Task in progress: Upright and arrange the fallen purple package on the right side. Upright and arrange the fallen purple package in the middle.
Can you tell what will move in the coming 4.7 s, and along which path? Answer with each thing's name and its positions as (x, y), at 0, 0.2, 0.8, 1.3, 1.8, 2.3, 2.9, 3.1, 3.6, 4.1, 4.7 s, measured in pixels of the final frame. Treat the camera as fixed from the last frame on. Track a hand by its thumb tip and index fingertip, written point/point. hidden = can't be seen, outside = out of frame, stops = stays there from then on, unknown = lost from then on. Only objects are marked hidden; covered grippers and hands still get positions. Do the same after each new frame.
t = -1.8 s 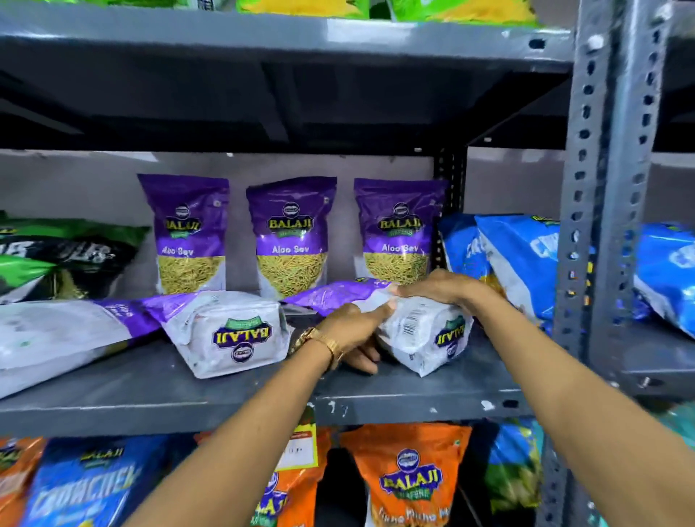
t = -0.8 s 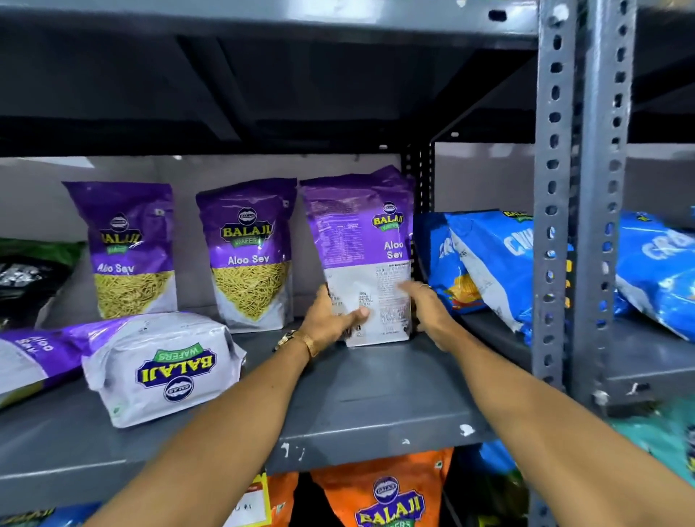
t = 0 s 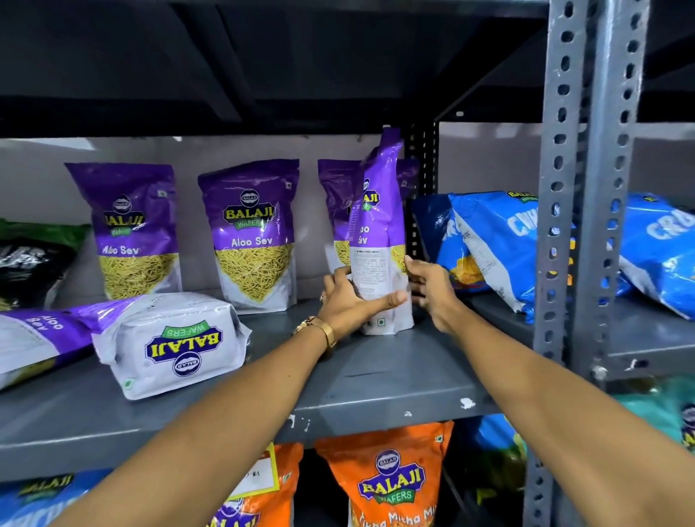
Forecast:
purple Aloo Sev snack pouch: (379, 241) (381, 240) (376, 236) (399, 236) (400, 234) (418, 239) stops
purple Aloo Sev snack pouch: (168, 340) (168, 340) (168, 340) (168, 340) (168, 340) (196, 338) (163, 219) (218, 219) (244, 245) (245, 254) (234, 247)
left hand: (405, 295)/(358, 268) (387, 299)/(358, 280) (362, 270)/(351, 289) (384, 307)/(346, 301) (380, 298)/(349, 294) (162, 294)/(130, 296) (174, 266)/(169, 255) (209, 268)/(185, 247) (225, 301)/(191, 274) (187, 255)/(199, 283) (187, 299)/(193, 292)
right hand: (401, 264)/(394, 264) (434, 244)/(414, 266) (417, 276)/(416, 289) (458, 305)/(446, 313) (457, 291)/(451, 270) (178, 249)/(204, 275) (163, 244)/(188, 227) (199, 249)/(244, 231) (266, 250)/(277, 274) (278, 279)/(270, 293) (279, 266)/(272, 284)

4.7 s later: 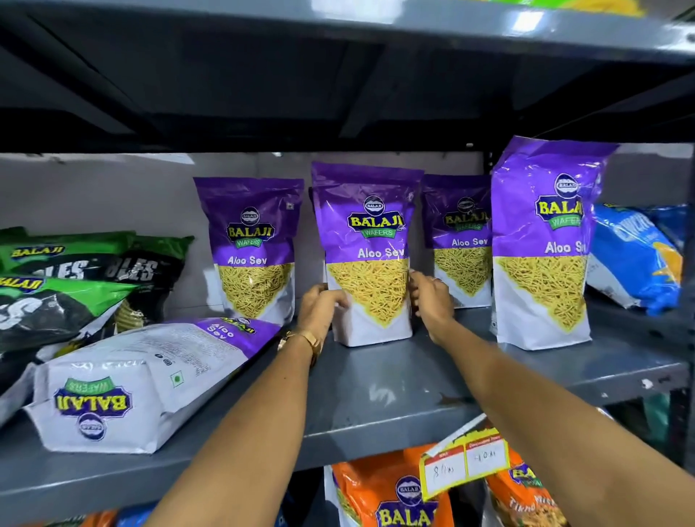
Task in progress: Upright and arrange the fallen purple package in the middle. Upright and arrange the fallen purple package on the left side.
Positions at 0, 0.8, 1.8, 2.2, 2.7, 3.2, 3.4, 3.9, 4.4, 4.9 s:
purple Aloo Sev snack pouch: (367, 255) (384, 253) (393, 256) stops
purple Aloo Sev snack pouch: (147, 380) (147, 380) (147, 380) (174, 366) (221, 272) (248, 251) (258, 259) (261, 261) (249, 261) (248, 261)
left hand: (349, 304)/(347, 298) (382, 296)/(346, 314) (313, 291)/(294, 267) (165, 310)/(126, 359) (150, 275)/(145, 279) (223, 286)/(197, 272) (230, 300)/(201, 274) (220, 321)/(203, 313) (236, 312)/(220, 303) (221, 326)/(217, 304)
right hand: (412, 272)/(406, 289) (428, 282)/(410, 294) (427, 258)/(409, 264) (190, 309)/(225, 381) (152, 322)/(197, 339) (256, 307)/(276, 282) (257, 319)/(281, 291) (297, 283)/(284, 310) (265, 302)/(250, 305) (273, 285)/(263, 293)

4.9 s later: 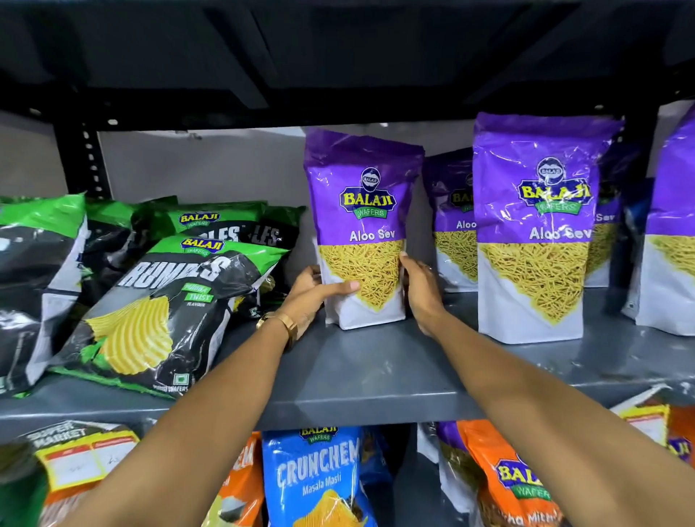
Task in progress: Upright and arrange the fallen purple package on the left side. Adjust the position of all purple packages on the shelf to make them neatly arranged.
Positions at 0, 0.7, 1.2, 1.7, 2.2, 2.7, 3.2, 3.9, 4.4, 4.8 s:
purple Aloo Sev snack pouch: (671, 226) (671, 226) (671, 226) (671, 226) (671, 226) (671, 226) (671, 226) (671, 226) (677, 218) (649, 220)
left hand: (358, 290)/(345, 270) (346, 290)/(332, 284) (339, 310)/(323, 295) (340, 310)/(325, 295) (350, 292)/(319, 269) (349, 301)/(292, 262) (527, 267)/(469, 272) (530, 275)/(458, 268) outside/(634, 266) (671, 264)/(608, 261)
right hand: (399, 255)/(388, 262) (408, 284)/(405, 282) (415, 300)/(415, 283) (422, 314)/(413, 287) (416, 288)/(408, 290) (427, 278)/(419, 272) (586, 262)/(588, 264) (601, 274)/(574, 274) outside outside

